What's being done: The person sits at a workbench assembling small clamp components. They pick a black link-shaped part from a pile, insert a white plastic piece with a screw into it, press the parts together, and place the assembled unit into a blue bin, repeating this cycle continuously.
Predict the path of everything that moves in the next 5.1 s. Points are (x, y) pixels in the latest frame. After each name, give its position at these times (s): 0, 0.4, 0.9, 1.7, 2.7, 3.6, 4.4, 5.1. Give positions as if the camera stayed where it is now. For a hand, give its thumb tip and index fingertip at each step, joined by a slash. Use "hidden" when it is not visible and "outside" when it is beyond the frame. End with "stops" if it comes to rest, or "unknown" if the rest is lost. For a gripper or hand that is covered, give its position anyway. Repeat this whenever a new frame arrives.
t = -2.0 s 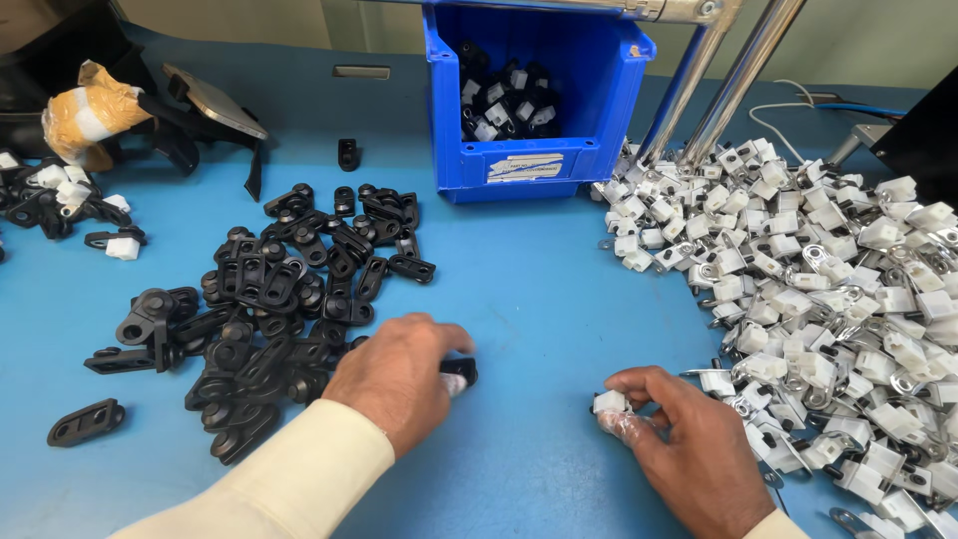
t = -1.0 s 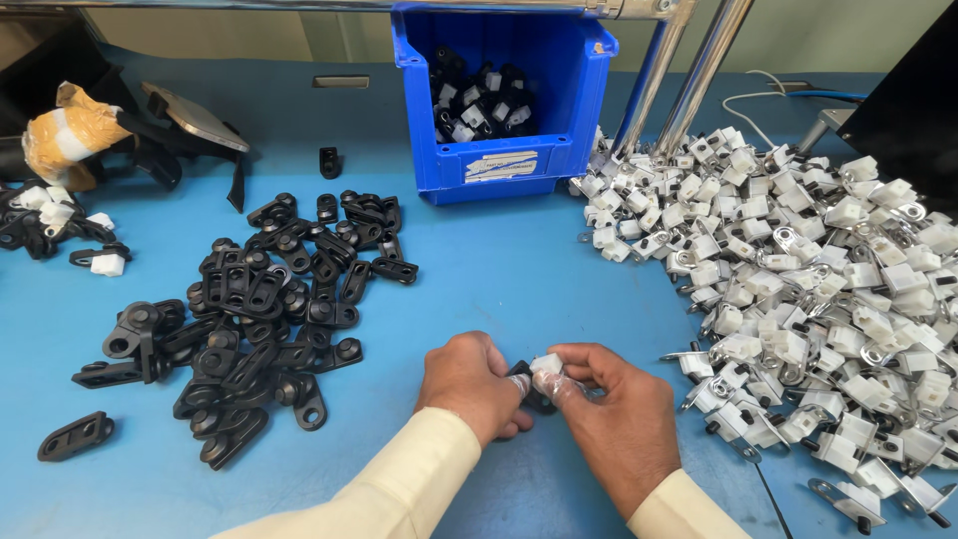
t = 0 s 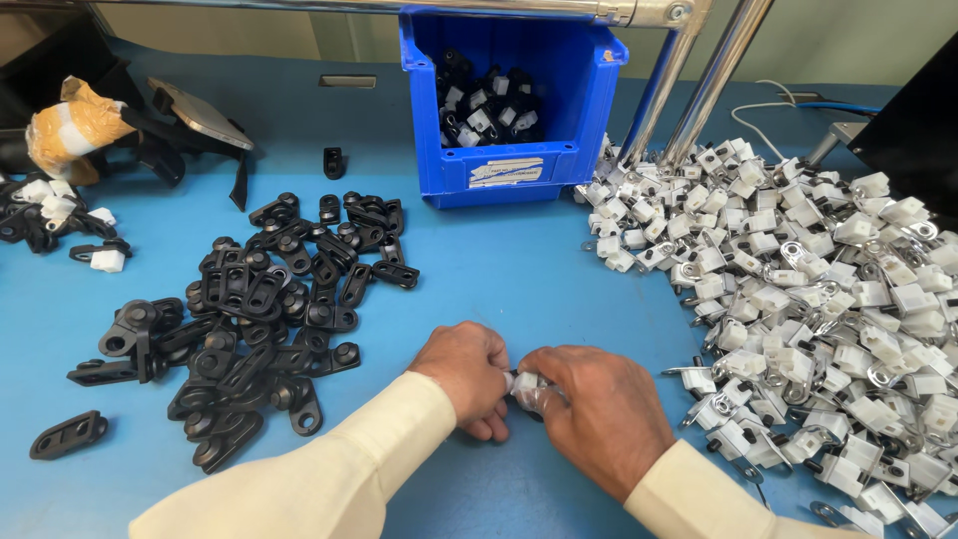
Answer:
black link-shaped part: (527, 398) (532, 403) (535, 384) (546, 359) (541, 396) (549, 400) (541, 411) (575, 392)
white plastic piece with screw and metal tab: (525, 385) (528, 381) (545, 368) (558, 340) (542, 390) (551, 402) (538, 398) (577, 383)
left hand: (496, 375)/(505, 385) (497, 377)/(506, 379) (540, 398)/(517, 413) (545, 370)/(527, 357) (553, 418)/(540, 364) (580, 420)/(551, 382) (570, 420)/(536, 394) (566, 403)/(573, 408)
right hand: (544, 395)/(526, 366) (534, 388)/(522, 365) (556, 373)/(540, 354) (568, 353)/(554, 319) (570, 373)/(568, 398) (587, 413)/(573, 417) (597, 403)/(578, 430) (628, 368)/(604, 390)

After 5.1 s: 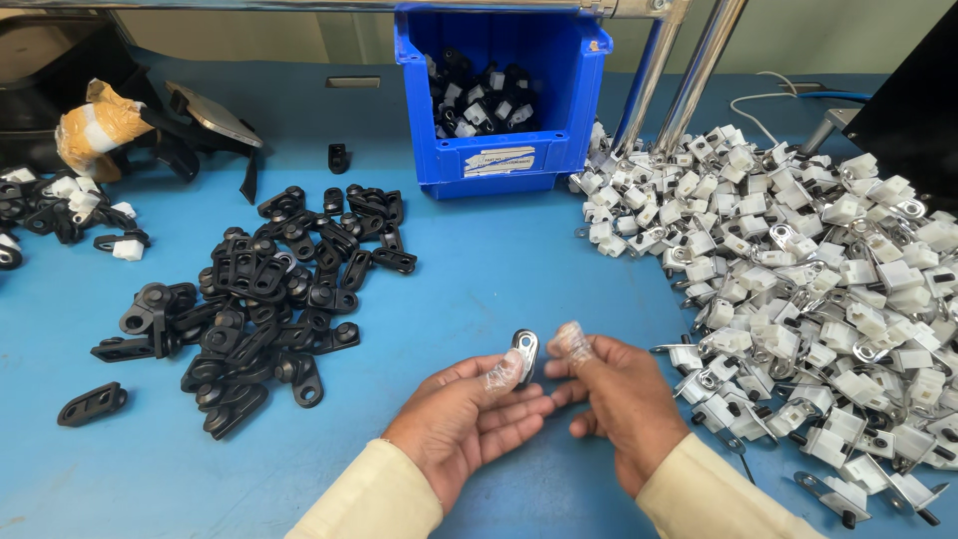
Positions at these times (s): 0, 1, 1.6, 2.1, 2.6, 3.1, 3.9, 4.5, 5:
black link-shaped part: (524, 356) (538, 370) (540, 381) (532, 373) (523, 369) (529, 411) hidden hidden hidden
white plastic piece with screw and metal tab: (525, 350) (541, 369) (548, 383) (541, 373) (523, 371) (533, 402) hidden hidden hidden
left hand: (515, 362)/(525, 368) (535, 377)/(535, 390) (557, 392)/(543, 395) (545, 381)/(536, 392) (526, 373)/(524, 394) (544, 434)/(518, 393) (449, 443)/(449, 442) (364, 372)/(355, 354) (325, 317)/(306, 285)
right hand: (565, 341)/(551, 357) (559, 360)/(550, 370) (548, 347)/(549, 365) (550, 365)/(543, 374) (555, 435)/(533, 389) (554, 381)/(538, 373) (630, 66)/(607, 70) (781, 20)/(745, 33) (894, 44)/(847, 54)

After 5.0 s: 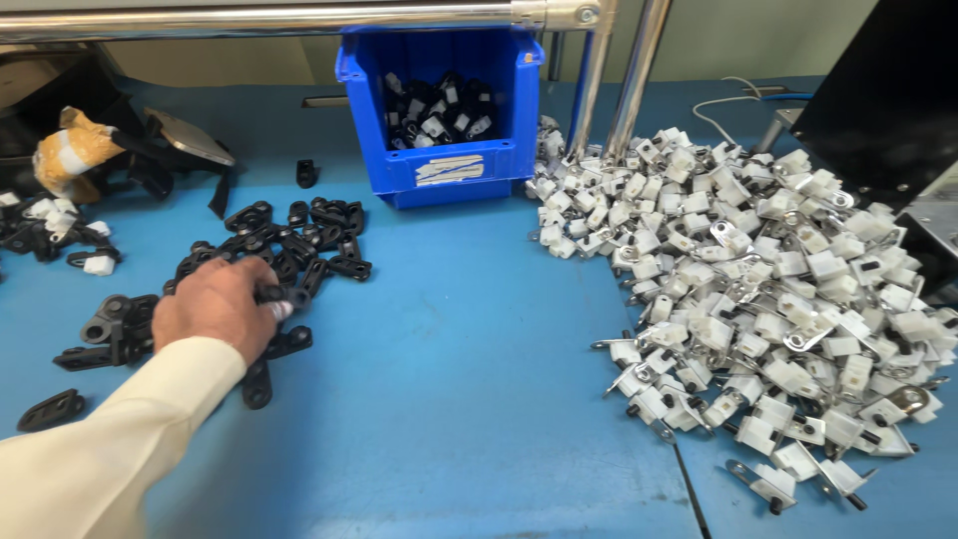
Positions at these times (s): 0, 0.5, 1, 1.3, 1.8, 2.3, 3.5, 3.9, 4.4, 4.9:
black link-shaped part: (284, 298) (449, 365) (438, 389) (438, 379) (415, 369) (400, 371) (370, 375) (371, 376) (377, 380) (349, 393)
white plastic piece with screw and metal tab: hidden hidden hidden hidden hidden hidden (417, 261) (398, 255) (425, 255) (418, 267)
white plastic piece with screw and metal tab: hidden hidden (551, 321) (551, 321) (551, 321) (551, 321) hidden (407, 313) (341, 344) (341, 344)
heap of white plastic pieces: (733, 284) (733, 284) (746, 252) (751, 265) (742, 267) (738, 263) (576, 260) (557, 259) (520, 249) (520, 249)
left hand: (287, 312)/(269, 283) (451, 376)/(436, 347) (442, 384)/(423, 368) (443, 366)/(427, 360) (420, 356)/(407, 346) (407, 358)/(394, 347) (363, 375)/(363, 351) (361, 377)/(365, 350) (369, 376)/(366, 350) (341, 389)/(335, 387)
right hand: (755, 33)/(728, 45) (700, 171)/(695, 171) (684, 263)/(701, 227) (592, 306)/(602, 276) (710, 313)/(768, 285) (568, 268)/(594, 240) (435, 304)/(450, 253) (441, 338)/(458, 298) (429, 256)/(445, 242) (415, 274)/(428, 253)

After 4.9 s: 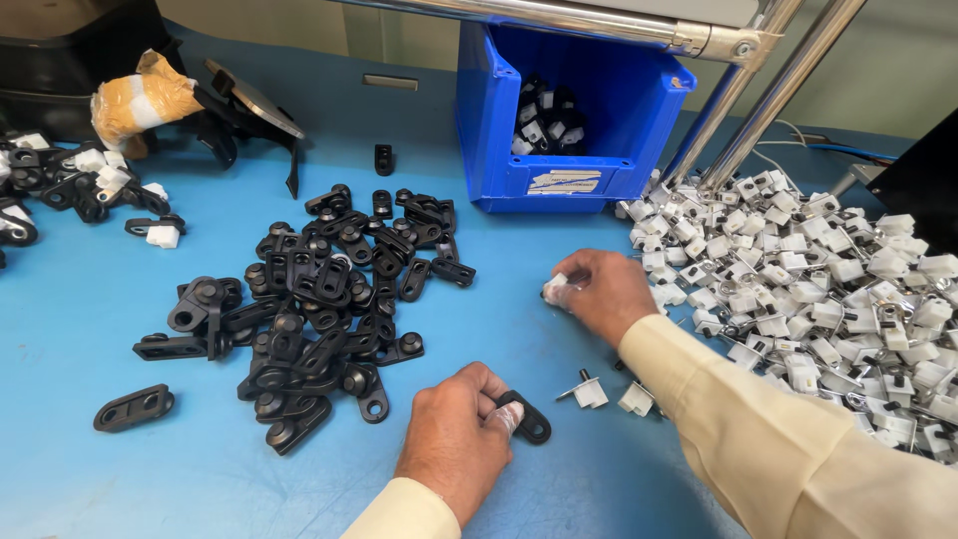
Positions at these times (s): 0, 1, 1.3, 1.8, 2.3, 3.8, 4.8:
white plastic piece with screw and metal tab: (555, 289) (582, 400) (574, 400) (553, 402) (543, 405) (539, 390) (541, 388)
left hand: (517, 413)/(505, 410) (516, 412)/(497, 416) (521, 408)/(500, 412) (516, 420)/(504, 431) (509, 409)/(514, 431) (569, 416)/(527, 445) (546, 410)/(525, 438)
right hand: (546, 295)/(555, 275) (574, 410)/(593, 382) (574, 410)/(582, 387) (552, 416)/(559, 374) (553, 423)/(552, 389) (550, 399)/(524, 369) (546, 394)/(519, 373)

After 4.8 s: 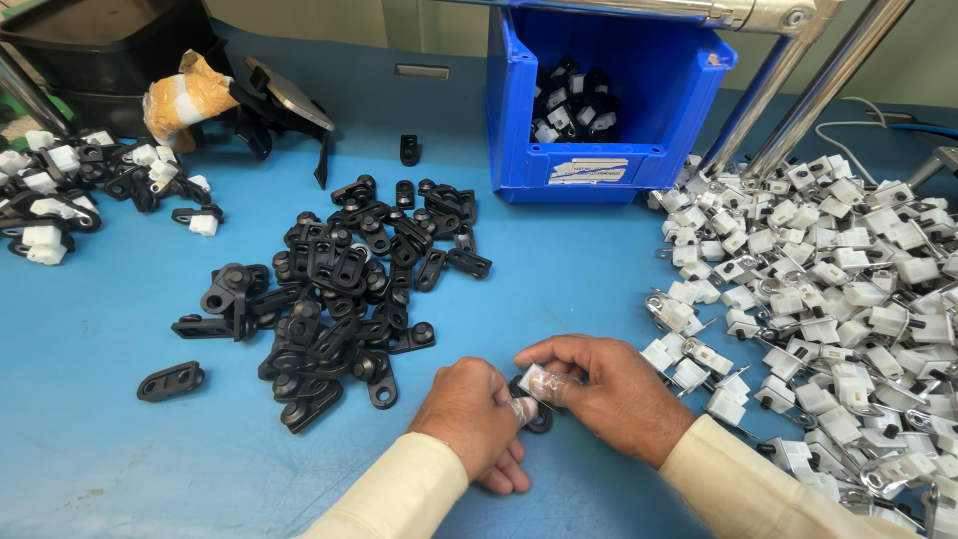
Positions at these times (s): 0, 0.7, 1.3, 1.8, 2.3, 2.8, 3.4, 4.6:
black link-shaped part: (531, 407) (529, 399) (526, 388) (528, 403) (532, 401) (520, 386) (515, 385) (535, 370)
white plastic piece with screw and metal tab: (534, 379) (534, 379) (536, 380) (529, 399) (531, 399) (523, 388) (511, 381) (535, 366)
left hand: (538, 401)/(514, 427) (512, 403)/(520, 410) (545, 417)/(523, 358) (535, 430)/(529, 372) (533, 417)/(529, 384) (538, 401)/(523, 376) (528, 391)/(510, 381) (541, 380)/(536, 386)
right hand: (542, 386)/(519, 363) (550, 390)/(525, 350) (532, 379)/(536, 374) (539, 398)/(544, 407) (559, 396)/(546, 390) (549, 390)/(539, 394) (552, 369)/(536, 395) (564, 364)/(542, 375)

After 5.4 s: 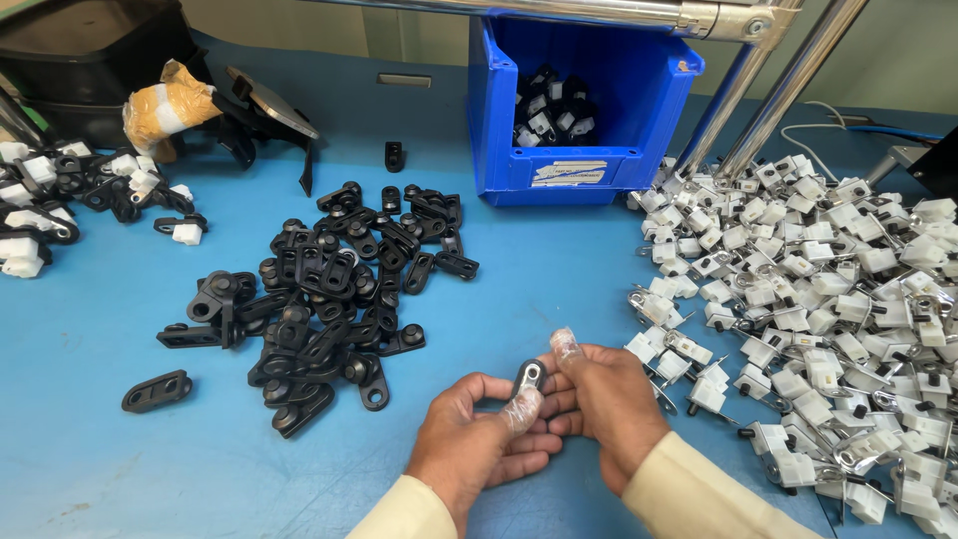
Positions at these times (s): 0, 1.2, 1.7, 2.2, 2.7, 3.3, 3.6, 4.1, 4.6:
white plastic piece with screw and metal tab: (530, 377) (574, 118) hidden hidden hidden hidden hidden hidden hidden
black link-shaped part: (455, 265) (455, 265) (465, 271) (479, 308) (493, 347) (528, 380) (520, 379) (522, 381) (521, 365)
white plastic piece with screw and metal tab: (592, 362) (592, 362) (560, 381) (585, 377) (539, 386) (541, 354) (529, 361) (522, 367) (529, 351)
left hand: (534, 389)/(528, 400) (512, 428)/(512, 422) (461, 270)/(478, 243) (459, 287)/(478, 259) (489, 324)/(474, 336) (510, 362)/(501, 366) (499, 376)/(496, 379) (500, 354)/(501, 365) (534, 374)/(504, 393)
right hand: (558, 340)/(540, 375) (640, 208)/(635, 188) (573, 396)/(559, 362) (600, 389)/(566, 348) (544, 404)/(534, 364) (537, 363)/(540, 340) (536, 375)/(537, 342) (531, 375)/(520, 350) (543, 356)/(527, 336)

